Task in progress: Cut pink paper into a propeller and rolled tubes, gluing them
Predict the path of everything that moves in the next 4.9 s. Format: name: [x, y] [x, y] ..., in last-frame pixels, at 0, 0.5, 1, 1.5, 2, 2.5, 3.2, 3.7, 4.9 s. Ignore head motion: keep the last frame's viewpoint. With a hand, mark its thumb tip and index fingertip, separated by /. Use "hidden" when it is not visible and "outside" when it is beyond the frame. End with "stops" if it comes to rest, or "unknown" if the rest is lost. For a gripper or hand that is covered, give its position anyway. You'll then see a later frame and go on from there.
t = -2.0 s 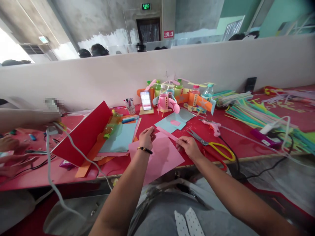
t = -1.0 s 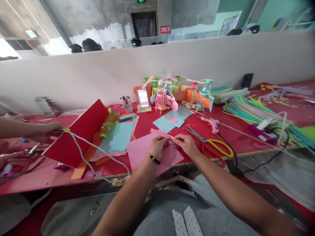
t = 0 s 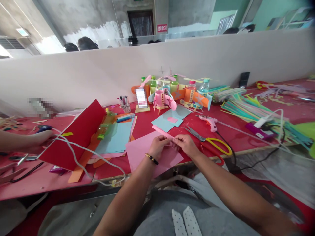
folded pink paper strip: [163, 133] [159, 131] [158, 132] [158, 130] [159, 130] [161, 129] [164, 130] stops
red and yellow scissors: [208, 142] [206, 141] [206, 142] [204, 152] [196, 157] [187, 161] [187, 163] stops
left hand: [172, 138]/[169, 141] [168, 136]/[167, 138] [166, 138]/[165, 139] [166, 137]/[164, 139] [164, 138]/[162, 139] [166, 139]/[163, 140] [168, 141]/[163, 139] [167, 141]/[162, 139] [167, 141]/[161, 139]
right hand: [173, 139]/[173, 145] [208, 146]/[207, 140] [212, 150]/[210, 141] [203, 155]/[200, 156] unknown

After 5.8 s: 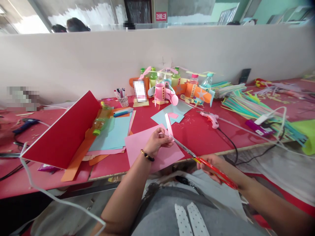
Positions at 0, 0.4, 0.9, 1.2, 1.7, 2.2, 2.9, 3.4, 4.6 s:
folded pink paper strip: [169, 126] [170, 127] [169, 130] [168, 131] [169, 131] [166, 131] [164, 132] stops
red and yellow scissors: [199, 160] [200, 160] [198, 162] [198, 162] [200, 164] [198, 164] [195, 164] [194, 164] [196, 166]
left hand: [172, 139]/[164, 134] [172, 140]/[165, 135] [169, 133]/[168, 139] [170, 136]/[167, 141] [171, 137]/[167, 141] [169, 136]/[164, 140] [168, 135]/[167, 136] [169, 135]/[169, 137] [169, 135]/[170, 138]
right hand: [199, 164]/[199, 169] [201, 165]/[201, 169] [201, 166]/[202, 171] [201, 167]/[203, 173] [202, 169]/[203, 173] [201, 167]/[199, 174] [198, 165]/[195, 176] [197, 163]/[193, 174] [197, 165]/[196, 176]

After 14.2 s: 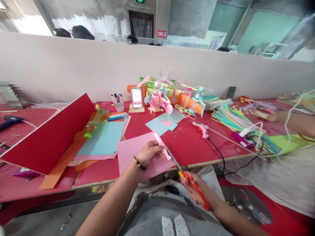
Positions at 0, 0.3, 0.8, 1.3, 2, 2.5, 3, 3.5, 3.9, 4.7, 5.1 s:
left hand: [165, 147]/[165, 150] [164, 144]/[162, 148] [165, 146]/[163, 150] [165, 145]/[163, 150] [165, 146]/[163, 150] [165, 146]/[163, 150] [165, 146]/[163, 150] [165, 146]/[163, 150] [166, 144]/[163, 148] [167, 141]/[165, 145] [168, 140]/[166, 145]

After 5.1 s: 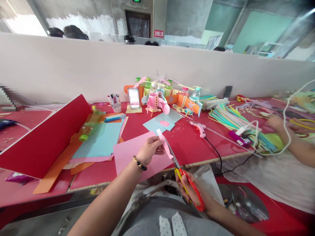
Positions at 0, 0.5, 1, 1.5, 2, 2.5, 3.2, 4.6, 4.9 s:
folded pink paper strip: [164, 144] [166, 144] [167, 145] [166, 146] [163, 144] [164, 141] [166, 143] [164, 145] [174, 150]
red and yellow scissors: [180, 172] [179, 171] [180, 171] [182, 173] [183, 173] [185, 174] [187, 172] [190, 149] [187, 139]
left hand: [165, 141]/[162, 145] [166, 141]/[164, 146] [167, 142]/[165, 147] [166, 142]/[163, 148] [164, 141]/[162, 147] [165, 141]/[163, 145] [168, 142]/[166, 146] [167, 144]/[169, 142] [179, 152]/[174, 149]
right hand: [181, 174]/[182, 184] [182, 175]/[178, 182] [182, 175]/[179, 182] [186, 176]/[184, 185] [189, 178]/[187, 187] [191, 179]/[190, 186] [189, 177]/[189, 183] [187, 155]/[191, 158] [177, 149]/[184, 144]

